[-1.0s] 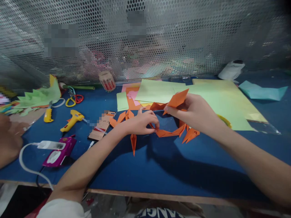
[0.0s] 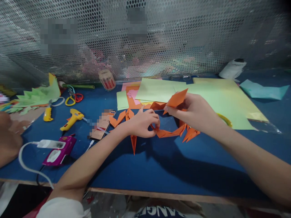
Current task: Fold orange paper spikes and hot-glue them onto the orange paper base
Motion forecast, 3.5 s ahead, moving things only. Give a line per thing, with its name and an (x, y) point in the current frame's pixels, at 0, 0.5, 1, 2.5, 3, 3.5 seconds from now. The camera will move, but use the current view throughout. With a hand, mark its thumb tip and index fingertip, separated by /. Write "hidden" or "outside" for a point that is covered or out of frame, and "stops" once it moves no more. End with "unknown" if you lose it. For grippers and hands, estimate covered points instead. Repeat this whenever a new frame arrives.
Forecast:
orange paper crown-shaped ring: (166, 120) (166, 121) (159, 116) (152, 110) stops
yellow hot glue gun: (73, 119) (73, 119) (73, 119) hidden (79, 110) (87, 83)
folded orange paper spike: (176, 100) (175, 101) (176, 99) (170, 139) stops
left hand: (154, 131)/(155, 132) (154, 128)/(155, 132) (149, 120)/(151, 124) unknown
right hand: (166, 109)/(170, 111) (165, 110)/(168, 112) (168, 108)/(169, 110) (174, 130)/(167, 128) unknown

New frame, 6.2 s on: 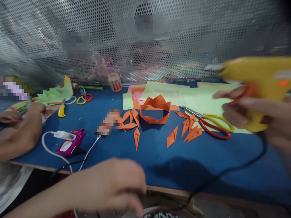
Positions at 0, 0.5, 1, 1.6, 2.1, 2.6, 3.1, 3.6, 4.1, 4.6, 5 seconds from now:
yellow hot glue gun: (259, 82) (192, 119) (187, 122) (183, 128) (183, 129) (183, 129) (186, 128) (192, 125) (199, 119) (207, 112) (207, 112)
left hand: (128, 188)/(135, 176) (156, 117)/(161, 116) (158, 119)/(164, 114) (158, 122)/(164, 116) (159, 123)/(165, 117) (159, 123)/(164, 117) (159, 129)/(166, 116) (158, 125)/(165, 114) (159, 124)/(159, 123) (158, 124)/(157, 127) (151, 119)/(152, 124)
right hand: (218, 105)/(211, 106) (184, 127)/(183, 129) (180, 130)/(184, 133) (177, 134)/(183, 139) (177, 134)/(182, 140) (177, 135)/(183, 140) (180, 133)/(188, 140) (185, 130)/(193, 136) unknown

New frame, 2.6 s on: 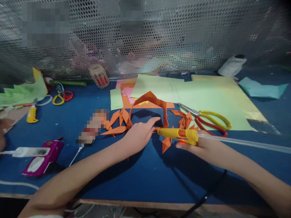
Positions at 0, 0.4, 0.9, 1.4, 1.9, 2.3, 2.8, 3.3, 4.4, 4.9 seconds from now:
yellow hot glue gun: (181, 135) (185, 133) (192, 130) (200, 123) (209, 115) (209, 114) (207, 114) (205, 115) stops
left hand: (153, 128)/(158, 119) (153, 134)/(160, 118) (152, 129)/(159, 116) (153, 128)/(153, 126) (151, 128)/(151, 132) (143, 123)/(145, 127) (149, 128)/(148, 126) (149, 126)/(149, 129) (141, 120)/(139, 123) (141, 107)/(138, 112)
right hand: (175, 143)/(180, 147) (178, 141)/(186, 146) (184, 138)/(192, 142) unknown

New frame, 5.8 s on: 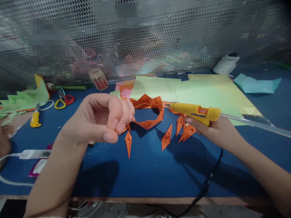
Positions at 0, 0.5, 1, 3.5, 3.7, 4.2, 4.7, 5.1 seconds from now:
left hand: (132, 140)/(102, 126) (127, 99)/(106, 111) (121, 86)/(117, 109) (127, 126)/(130, 129) (141, 132)/(140, 137) (193, 216)/outside (176, 154)/(172, 138) (157, 142)/(161, 141)
right hand: (186, 119)/(190, 125) (185, 119)/(191, 126) (184, 120)/(189, 126) (183, 120)/(184, 121) (184, 120)/(183, 121) (182, 117)/(182, 118) (184, 116)/(183, 117) (184, 116)/(182, 120)

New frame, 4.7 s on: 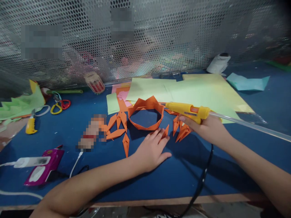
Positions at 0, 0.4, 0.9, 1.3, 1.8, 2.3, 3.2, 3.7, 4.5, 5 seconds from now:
yellow hot glue gun: (191, 111) (191, 111) (188, 117) (191, 133) (186, 130) (186, 131) (188, 129) (188, 130) stops
folded orange paper spike: (165, 134) (158, 140) (142, 117) (149, 121) (148, 120) (148, 120) (149, 121) stops
left hand: (173, 155)/(169, 138) (154, 144)/(158, 142) (142, 117)/(145, 117) (149, 122)/(150, 122) (152, 120)/(152, 128) (151, 120)/(150, 129) (152, 122)/(153, 129) (152, 121)/(153, 128) (152, 122)/(152, 130) (151, 128)/(153, 130)
right hand: (179, 116)/(178, 117) (179, 116)/(178, 120) (176, 122)/(174, 125) (177, 138)/(176, 135) (174, 134)/(175, 134) (174, 135)/(176, 135) (175, 131)/(179, 134) (175, 133)/(178, 135) stops

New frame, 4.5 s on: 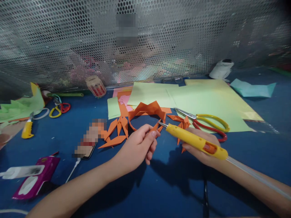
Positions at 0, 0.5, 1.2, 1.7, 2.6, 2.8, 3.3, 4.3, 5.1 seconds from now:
yellow hot glue gun: (196, 141) (195, 142) (197, 144) (197, 149) (199, 149) (200, 147) (201, 148) (205, 118) (179, 156)
folded orange paper spike: (153, 129) (153, 131) (153, 130) (154, 131) (153, 132) (154, 131) (153, 130) (150, 121) (139, 123)
left hand: (157, 130)/(157, 139) (156, 137)/(157, 140) (156, 134)/(156, 140) (157, 137)/(155, 141) (156, 134)/(160, 139) (156, 134)/(161, 138) (156, 133)/(160, 137) (150, 126)/(157, 125) (137, 124)/(141, 123)
right hand: (181, 143)/(184, 144) (180, 143)/(183, 145) (182, 149)/(184, 146) (183, 151)/(184, 149) (182, 147)/(187, 148) (183, 147)/(185, 148) (184, 149)/(185, 147) (198, 120)/(183, 127) (182, 154)/(205, 170)

